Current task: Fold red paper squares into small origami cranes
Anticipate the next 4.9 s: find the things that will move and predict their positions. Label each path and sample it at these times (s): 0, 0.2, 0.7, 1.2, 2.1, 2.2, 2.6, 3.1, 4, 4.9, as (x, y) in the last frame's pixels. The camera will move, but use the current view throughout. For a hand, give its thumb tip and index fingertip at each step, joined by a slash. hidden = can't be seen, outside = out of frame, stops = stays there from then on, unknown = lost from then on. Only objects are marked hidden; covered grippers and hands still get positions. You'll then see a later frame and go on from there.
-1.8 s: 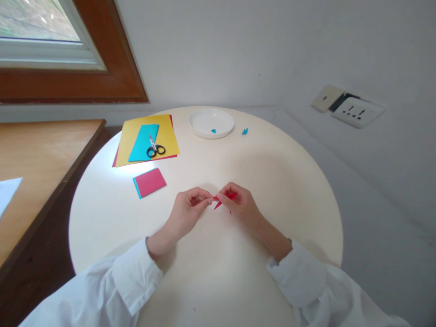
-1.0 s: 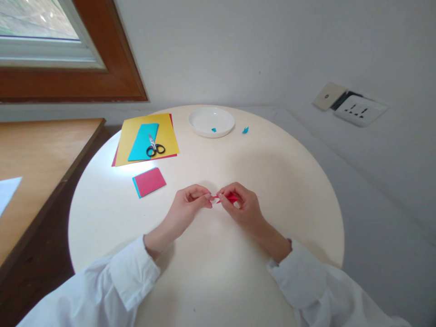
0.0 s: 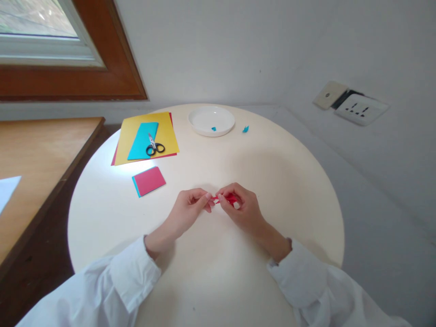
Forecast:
left hand: (214, 194)/(214, 206) (215, 194)/(214, 206) (216, 196)/(213, 207) (211, 189)/(213, 203) (214, 196)/(208, 207) (213, 196)/(207, 207) (209, 190)/(207, 205) (210, 192)/(204, 204) (217, 197)/(216, 210) (217, 199)/(216, 210)

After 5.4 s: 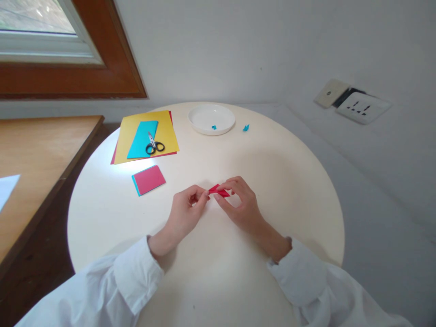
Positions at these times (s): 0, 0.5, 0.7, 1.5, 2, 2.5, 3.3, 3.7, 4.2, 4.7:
red folded origami paper: (217, 191) (217, 191) (216, 191) (217, 192) (214, 192) (211, 192) (207, 192) (205, 194) stops
left hand: (208, 194)/(208, 201) (212, 195)/(215, 200) (210, 196)/(215, 199) (212, 198)/(214, 204) (208, 195)/(210, 202) (213, 197)/(213, 187) (209, 194)/(210, 195) (209, 194)/(209, 196) (210, 195)/(206, 197) (209, 196)/(205, 199)

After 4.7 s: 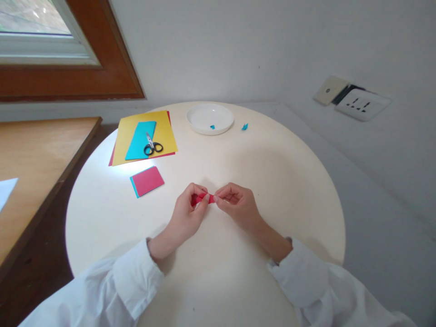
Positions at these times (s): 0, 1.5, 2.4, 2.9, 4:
left hand: (208, 196)/(204, 199) (208, 195)/(200, 191) (205, 192)/(198, 190) (207, 193)/(203, 195) (208, 193)/(202, 194)
right hand: (216, 199)/(219, 202) (214, 198)/(219, 201) (214, 196)/(219, 189) (214, 193)/(220, 192) (214, 193)/(218, 193)

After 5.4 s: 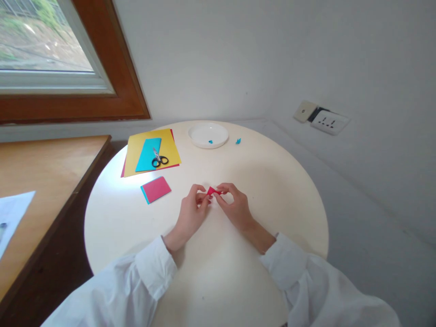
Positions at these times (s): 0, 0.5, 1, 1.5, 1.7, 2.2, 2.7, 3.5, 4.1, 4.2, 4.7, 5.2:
right hand: (217, 193)/(216, 190) (218, 194)/(215, 194) (215, 195)/(210, 196) (215, 197)/(206, 195) (215, 197)/(206, 195) (214, 197)/(205, 194) (218, 192)/(215, 187) (215, 196)/(213, 194) (217, 196)/(216, 188) (217, 193)/(217, 186) (220, 189)/(223, 184) (214, 196)/(217, 186)

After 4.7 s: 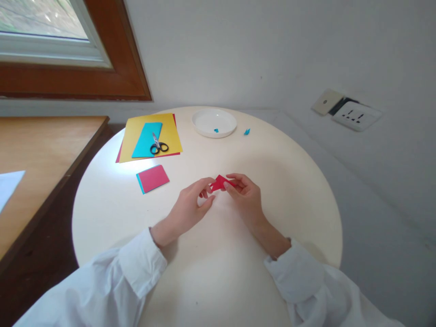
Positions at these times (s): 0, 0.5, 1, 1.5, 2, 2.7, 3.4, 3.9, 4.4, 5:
red folded origami paper: (220, 183) (219, 184) (222, 191) (223, 192) (225, 191) (224, 194) stops
left hand: (212, 196)/(216, 183) (212, 190)/(213, 188) (216, 189)/(217, 194) (214, 190)/(216, 193) (215, 189)/(214, 192) (218, 194)/(216, 197) (216, 192)/(211, 194) (217, 195)/(218, 202) stops
right hand: (224, 183)/(227, 178) (216, 191)/(220, 179) (218, 192)/(217, 190) (217, 195)/(218, 190) (220, 190)/(221, 191) (218, 194)/(220, 195) (224, 195)/(224, 197) stops

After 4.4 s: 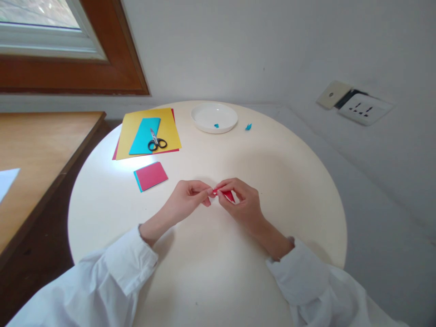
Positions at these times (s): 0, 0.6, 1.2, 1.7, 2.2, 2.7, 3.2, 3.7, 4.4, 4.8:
red folded origami paper: (223, 193) (224, 192) (223, 193) (224, 193) (224, 193) (224, 193) (224, 192) (222, 194) (219, 186) (218, 186)
left hand: (215, 190)/(215, 202) (214, 188)/(213, 202) (215, 191)/(213, 201) (215, 193)/(215, 199) (215, 191)/(214, 200) (216, 190)/(215, 200) (213, 189)/(211, 197) (217, 191)/(217, 200) (219, 188)/(218, 190) (218, 187)/(214, 192)
right hand: (220, 193)/(221, 197) (221, 192)/(220, 195) (221, 192)/(220, 195) (221, 193)/(221, 196) (221, 193)/(220, 195) (221, 192)/(221, 194) (222, 193)/(221, 193) (219, 194)/(218, 196) (217, 188)/(214, 189) (217, 187)/(215, 190)

